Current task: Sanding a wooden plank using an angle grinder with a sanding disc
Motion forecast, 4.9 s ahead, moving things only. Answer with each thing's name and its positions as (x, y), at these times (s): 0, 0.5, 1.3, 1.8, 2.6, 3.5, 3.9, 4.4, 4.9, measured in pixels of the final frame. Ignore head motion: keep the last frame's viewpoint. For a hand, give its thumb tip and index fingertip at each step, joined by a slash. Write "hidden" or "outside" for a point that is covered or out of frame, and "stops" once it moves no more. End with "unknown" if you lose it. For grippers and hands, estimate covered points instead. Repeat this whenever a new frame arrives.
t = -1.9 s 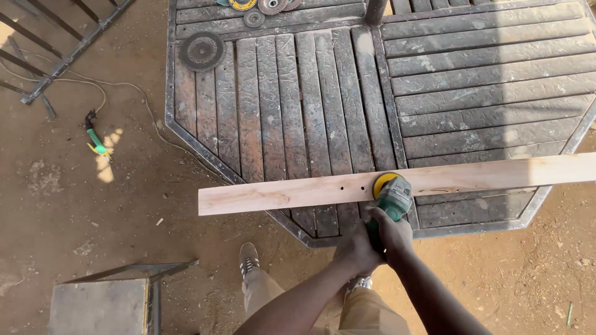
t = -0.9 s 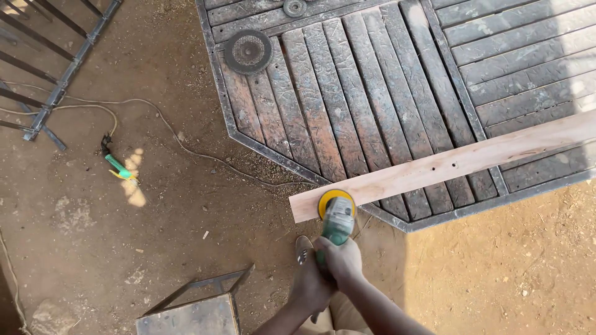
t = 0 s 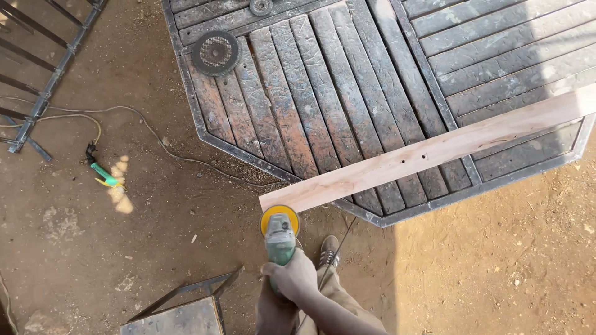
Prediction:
green angle grinder with yellow disc: (280, 244) (375, 212) (440, 186) (350, 219) (322, 210) (308, 215) (294, 234) (312, 234) (320, 225)
left hand: (303, 294)/(281, 273) (373, 256)/(355, 242) (278, 235)/(268, 234) (234, 184)/(257, 191) (194, 174)/(218, 191) (159, 196)/(181, 208) (205, 182)/(220, 189) (209, 185)/(222, 197) (187, 185)/(202, 197)
right hand: (263, 269)/(280, 261) (352, 219)/(358, 225) (416, 178)/(429, 187) (333, 235)/(348, 225) (301, 220)/(323, 214) (290, 230)/(308, 218) (280, 254)/(300, 233) (295, 250)/(316, 234) (309, 243)/(326, 223)

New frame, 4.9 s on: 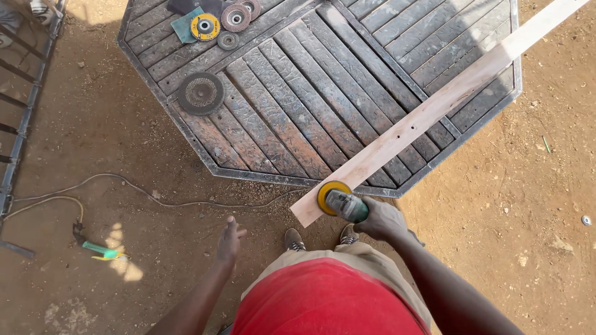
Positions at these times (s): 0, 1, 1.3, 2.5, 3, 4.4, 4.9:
green angle grinder with yellow disc: (357, 211) (420, 169) (379, 187) (483, 114) (465, 121) (486, 112) (461, 136)
long pale wooden plank: (456, 91) (456, 91) (463, 88) (472, 80) (469, 81) (465, 83) (465, 84)
left hand: (229, 217)/(238, 227) (258, 213)/(261, 218) (286, 204)/(288, 207) (322, 215)/(291, 204) (323, 215)/(298, 203) (326, 227)/(297, 220) (331, 217)/(307, 217)
right hand: (354, 229)/(361, 208) (393, 193)/(402, 184) (380, 202)/(382, 182) (466, 123)/(473, 122) (456, 133)/(457, 130) (476, 124)/(476, 122) (457, 148)/(454, 144)

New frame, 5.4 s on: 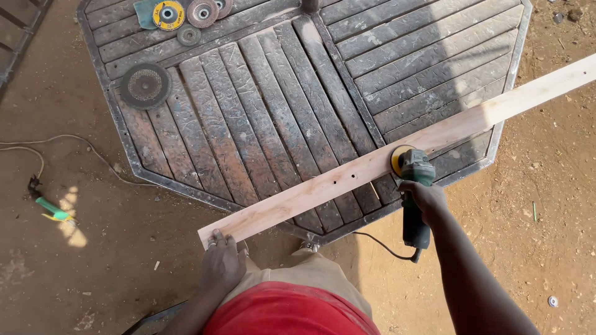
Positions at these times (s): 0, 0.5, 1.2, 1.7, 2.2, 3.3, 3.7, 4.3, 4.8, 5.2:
green angle grinder with yellow disc: (417, 185) (262, 252) (256, 263) (292, 248) (245, 272) (200, 272) (248, 278) (298, 270) outside (326, 330)
long pale wooden plank: (417, 145) (406, 151) (406, 151) (406, 151) (406, 151) (406, 151) (406, 151) (406, 151) (408, 150) (386, 167)
left hand: (244, 249)/(229, 236) (170, 248)/(170, 235) (127, 289)/(129, 274) (112, 277)/(113, 262) (122, 282)/(124, 265) (117, 302)/(117, 286) (126, 281)/(124, 266) (161, 256)/(158, 241) (218, 239)/(213, 232) (202, 232)/(187, 214)
right hand: (397, 193)/(405, 194) (243, 276)/(264, 258) (239, 275)/(247, 272) (276, 255)/(281, 257) (227, 287)/(242, 279) (184, 297)/(205, 275) (229, 289)/(246, 282) (277, 276)/(294, 273) outside (305, 331)/outside

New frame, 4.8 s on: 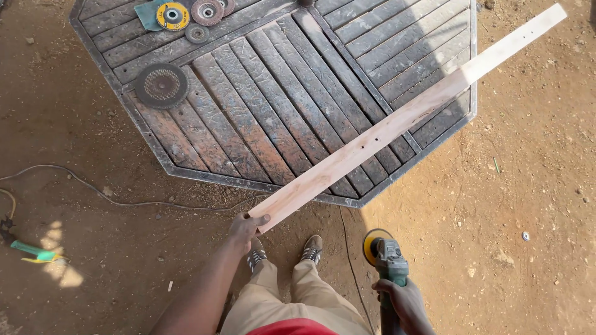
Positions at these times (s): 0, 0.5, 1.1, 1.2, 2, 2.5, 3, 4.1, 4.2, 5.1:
green angle grinder with yellow disc: (391, 274) (401, 261) (374, 227) (364, 212) (327, 195) (278, 204) (266, 210) (320, 195) (330, 188) (370, 154)
long pale wooden plank: (424, 104) (415, 116) (390, 127) (386, 127) (372, 127) (372, 127) (372, 127) (403, 116) (405, 116) (408, 103)
left hand: (268, 217)/(257, 215) (255, 211)/(239, 195) (239, 220)/(227, 199) (232, 226)/(227, 201) (206, 219)/(213, 185) (204, 220)/(213, 187) (205, 222)/(214, 185) (242, 212)/(232, 195) stops
right hand: (375, 287)/(381, 287) (383, 267)/(389, 273) (357, 238)/(369, 233) (347, 224)/(359, 223) (311, 209)/(327, 201) (264, 222)/(284, 204) (256, 231)/(272, 209) (316, 213)/(328, 195) (325, 205)/(337, 189) (365, 171)/(376, 161)

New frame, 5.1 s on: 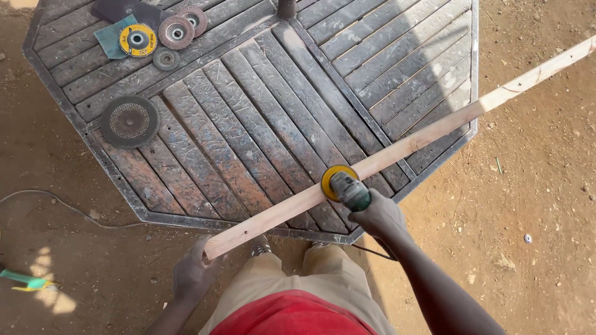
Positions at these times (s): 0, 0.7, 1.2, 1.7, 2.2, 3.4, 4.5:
green angle grinder with yellow disc: (357, 198) (390, 198) (486, 143) (482, 134) (386, 185) (405, 191) (280, 247)
long pale wooden plank: (396, 152) (426, 141) (420, 142) (422, 141) (424, 138) (397, 154) (383, 163)
left hand: (226, 256)/(208, 236) (221, 258)/(201, 240) (213, 258)/(189, 237) (215, 258)/(192, 241) (218, 258)/(199, 242) (226, 257)/(211, 245) (185, 229)/(208, 236)
right hand: (350, 219)/(363, 205) (394, 214)/(398, 198) (476, 155)/(482, 146) (473, 148)/(478, 144) (386, 198)/(389, 177) (389, 203)/(403, 194) (272, 266)/(289, 248)

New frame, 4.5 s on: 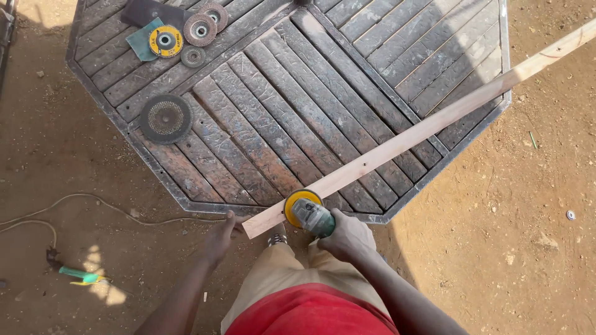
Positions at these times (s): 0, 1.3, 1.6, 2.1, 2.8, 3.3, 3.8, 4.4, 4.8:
green angle grinder with yellow disc: (321, 223) (286, 233) (289, 238) (293, 237) (280, 247) (330, 215) (385, 203) (370, 187) (332, 214)
long pale wooden plank: (426, 128) (411, 130) (412, 130) (414, 132) (417, 132) (421, 130) (417, 131) (422, 130) (430, 129)
left hand: (230, 211)/(250, 218) (253, 217)/(254, 224) (253, 217)/(253, 224) (253, 217)/(252, 224) (251, 216)/(251, 223) (253, 218)/(252, 224) (250, 215)/(249, 222) (246, 216)/(244, 222) (247, 219)/(246, 224)
right hand: (316, 241)/(329, 225) (275, 256)/(294, 232) (281, 261)/(297, 232) (286, 259)/(300, 230) (272, 268)/(289, 245) (317, 235)/(337, 218) (364, 217)/(384, 210) (355, 207)/(373, 193) (329, 235)/(342, 215)

